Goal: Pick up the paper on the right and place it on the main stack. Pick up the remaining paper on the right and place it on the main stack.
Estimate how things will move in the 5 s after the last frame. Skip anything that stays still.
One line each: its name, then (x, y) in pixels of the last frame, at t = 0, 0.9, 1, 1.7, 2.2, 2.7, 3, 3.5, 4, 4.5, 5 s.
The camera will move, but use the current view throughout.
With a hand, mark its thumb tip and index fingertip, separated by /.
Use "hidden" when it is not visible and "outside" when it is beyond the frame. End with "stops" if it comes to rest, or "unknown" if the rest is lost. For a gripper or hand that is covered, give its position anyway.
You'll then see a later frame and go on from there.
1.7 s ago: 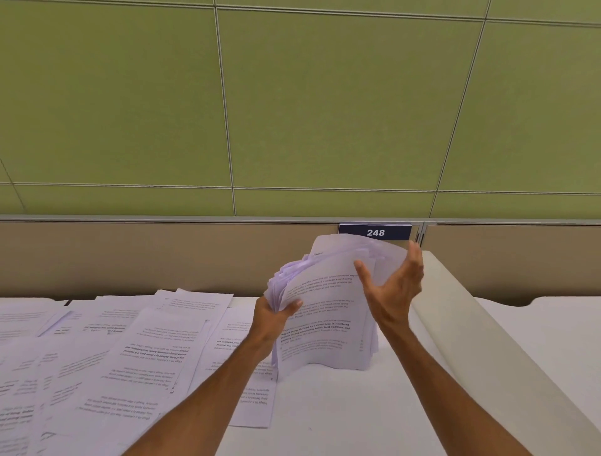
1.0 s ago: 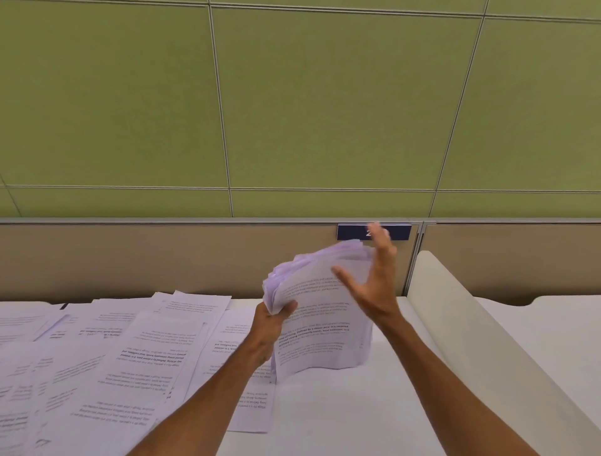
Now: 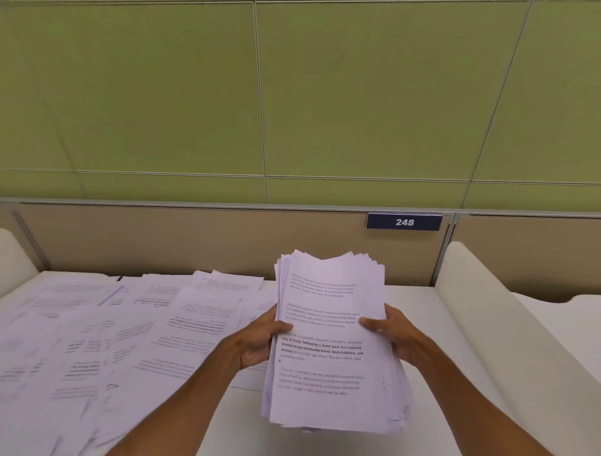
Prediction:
thick stack of printed paper: (332, 340) (172, 448) (159, 454) (143, 455) (195, 448) (262, 424) (246, 391) (162, 368) (139, 378) (154, 374) (189, 377)
printed paper sheet: hidden outside outside outside (277, 431) (281, 416) (259, 382) hidden hidden hidden hidden
small bunch of printed sheets: (258, 320) (258, 320) (258, 320) (258, 320) (258, 320) (258, 320) (258, 320) (261, 335) (244, 337) (287, 294) (199, 363)
left hand: (295, 330)/(302, 306) (123, 449)/(143, 411) (110, 453)/(130, 414) outside/(113, 418) (177, 443)/(191, 408) (221, 397)/(237, 387) (208, 402)/(207, 369) (118, 379)/(123, 352) (96, 381)/(105, 354) (116, 375)/(128, 349) (153, 343)/(170, 344)
right hand: (358, 324)/(358, 312) outside outside outside/(366, 447) (296, 397)/(313, 387) (283, 397)/(297, 376) (281, 353)/(297, 349) (259, 368)/(306, 349) (258, 345)/(280, 348) (298, 329)/(307, 317) (217, 380)/(243, 361)

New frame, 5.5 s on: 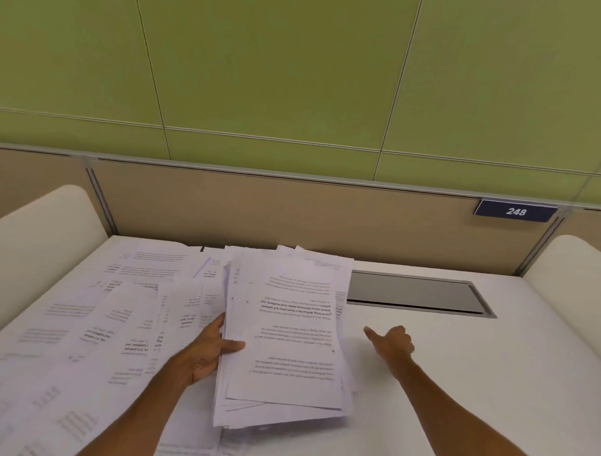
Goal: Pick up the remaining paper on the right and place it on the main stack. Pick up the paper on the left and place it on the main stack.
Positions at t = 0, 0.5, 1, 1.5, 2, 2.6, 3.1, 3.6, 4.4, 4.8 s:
thick stack of printed paper: (284, 340) (199, 352) (200, 358) (242, 345) (353, 379) (395, 344) (448, 262) (444, 305) (414, 421) (401, 427)
bunch of printed sheets: (324, 265) (298, 312) (301, 317) (380, 281) (376, 371) hidden hidden hidden hidden hidden
left hand: (242, 350)/(240, 315) (159, 366)/(162, 332) (158, 373)/(157, 339) (205, 362)/(201, 329) (316, 361)/(308, 342) (368, 344)/(355, 311) (408, 288)/(409, 274) (416, 304)/(404, 288) (234, 384)/(259, 390) outside
right hand: (361, 328)/(392, 336) (293, 339)/(327, 327) (314, 324)/(319, 318) (398, 307)/(396, 297) (400, 380)/(401, 361) (423, 343)/(419, 319) (469, 285)/(481, 276) (467, 307)/(464, 293) (435, 395)/(424, 376) (426, 415)/(420, 391)

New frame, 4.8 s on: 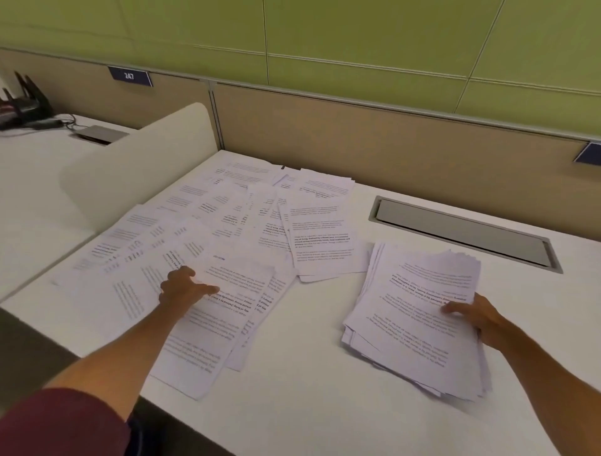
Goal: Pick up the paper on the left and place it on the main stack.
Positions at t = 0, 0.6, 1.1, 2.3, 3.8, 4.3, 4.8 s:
thick stack of printed paper: (415, 318) (387, 326) (385, 327) (425, 313) (418, 322) (404, 304) (371, 299)
printed sheets with blue heading: (216, 320) (256, 310) (240, 274) (411, 304) (407, 321) hidden hidden
few printed sheets: (321, 237) (321, 237) (321, 237) (324, 234) (401, 243) (411, 293) hidden
loose bunch of printed sheets: (136, 277) (136, 277) (136, 277) (136, 277) (136, 277) (136, 277) (180, 289)
left hand: (219, 292)/(190, 279) (241, 301)/(211, 275) (217, 259)/(222, 246) (310, 259)/(291, 257) (370, 265)/(368, 249) (371, 291)/(358, 267) (178, 275)/(154, 251)
right hand: (440, 313)/(441, 297) (414, 333)/(414, 310) (408, 339)/(421, 312) (470, 292)/(461, 294) (511, 272)/(468, 284) (442, 307)/(443, 286) (406, 286)/(404, 275)

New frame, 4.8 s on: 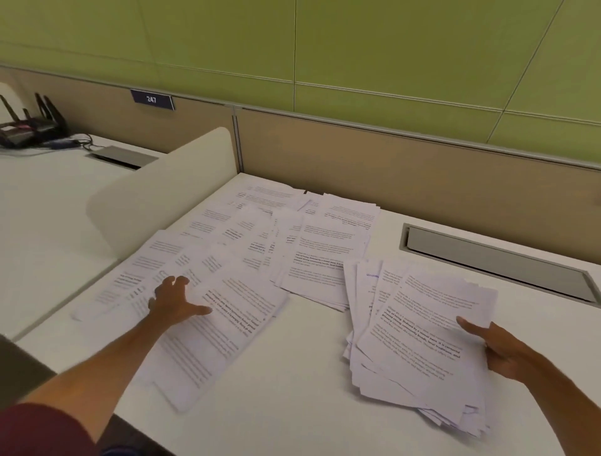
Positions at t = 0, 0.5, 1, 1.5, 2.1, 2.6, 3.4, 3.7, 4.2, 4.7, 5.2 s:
thick stack of printed paper: (418, 340) (388, 337) (381, 335) (374, 336) (376, 338) (375, 338) (375, 338) (392, 337) (429, 290) (488, 257) (485, 260)
loose bunch of printed sheets: (207, 324) (219, 332) (225, 337) (244, 343) (236, 336) (182, 298) (366, 326) (391, 330) hidden hidden hidden
left hand: (208, 310)/(181, 282) (192, 297)/(162, 275) (177, 285)/(142, 272) (220, 298)/(188, 274) (205, 304)/(202, 281) (163, 286)/(174, 266) (348, 311)/(339, 287) (374, 327)/(361, 304) (389, 279)/(359, 262) (467, 243)/(425, 223) (457, 259)/(416, 228)
right hand: (456, 326)/(451, 313) (429, 328)/(426, 314) (419, 324)/(419, 311) (429, 311)/(415, 310) (429, 313)/(413, 314) (489, 310)/(428, 315) (463, 309)/(423, 316) (422, 335)/(419, 317) (467, 300)/(463, 283) (521, 260)/(525, 248) (511, 257)/(515, 247)

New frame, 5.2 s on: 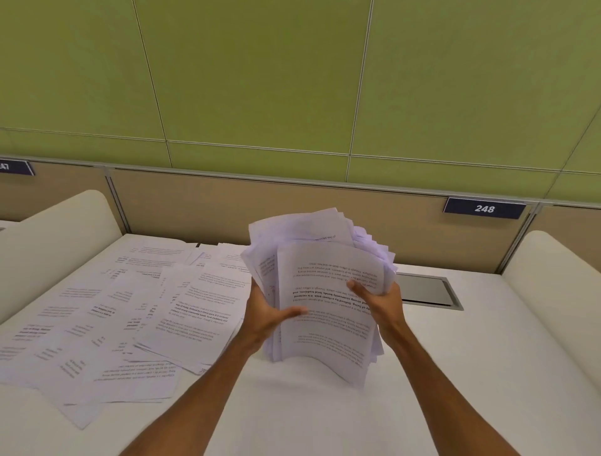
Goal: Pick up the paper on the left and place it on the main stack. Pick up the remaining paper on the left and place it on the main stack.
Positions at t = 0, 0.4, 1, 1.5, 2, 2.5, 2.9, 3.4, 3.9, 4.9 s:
thick stack of printed paper: (324, 296) (328, 302) (313, 344) (298, 394) stops
overlapping printed sheets: (80, 348) (80, 348) (80, 348) (80, 348) (80, 348) (93, 350) (114, 350) (134, 357) (150, 361) (80, 299)
left hand: (302, 301)/(274, 273) (307, 301)/(294, 280) (292, 326)/(283, 307) (252, 337)/(243, 331) (120, 309)/(117, 316) (76, 325)/(35, 329) (92, 333)/(50, 328) (139, 336)/(94, 330) (137, 347)/(98, 327) (40, 329)/(36, 309)
right hand: (349, 288)/(354, 277) (352, 297)/(355, 280) (363, 295)/(335, 314) (370, 325)/(339, 356) (365, 333)/(343, 360) (356, 329)/(330, 366) (349, 329)/(333, 364) (344, 330)/(335, 367) (346, 335)/(336, 369) (355, 331)/(337, 364)

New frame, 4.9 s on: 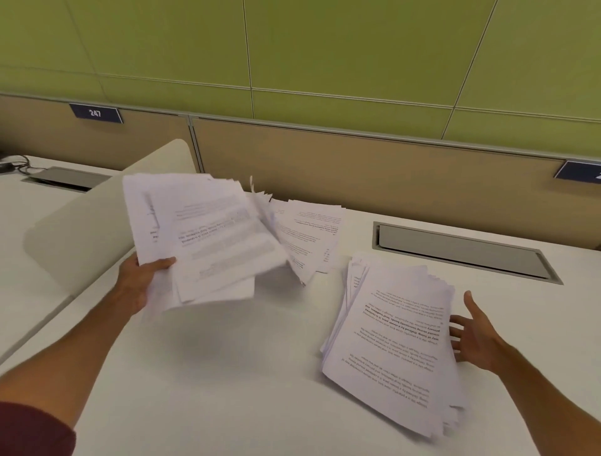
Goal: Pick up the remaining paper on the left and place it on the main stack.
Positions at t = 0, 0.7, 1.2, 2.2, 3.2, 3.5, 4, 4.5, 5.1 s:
thick stack of printed paper: (394, 343) (394, 343) (398, 345) (393, 325) (393, 325) (393, 325) (389, 337) (387, 335) (398, 295)
overlapping printed sheets: (202, 240) (359, 323) (411, 332) hidden hidden hidden hidden hidden hidden
fanned bunch of printed sheets: (296, 243) (296, 243) (296, 243) (274, 258) (277, 259) (282, 245) (373, 319) (391, 326) hidden
left hand: (175, 263)/(167, 246) (320, 306)/(318, 288) (370, 327)/(347, 298) (255, 265)/(212, 259) (249, 274)/(242, 260) (251, 271)/(252, 256) (334, 308)/(332, 284) (366, 311)/(343, 287) (368, 278)/(363, 266)
right hand: (462, 293)/(434, 323) (487, 297)/(436, 317) (460, 293)/(422, 304) (484, 282)/(424, 300) (466, 288)/(420, 298) (469, 290)/(422, 299) (459, 285)/(421, 292) (429, 300)/(423, 305) (436, 299)/(435, 281)

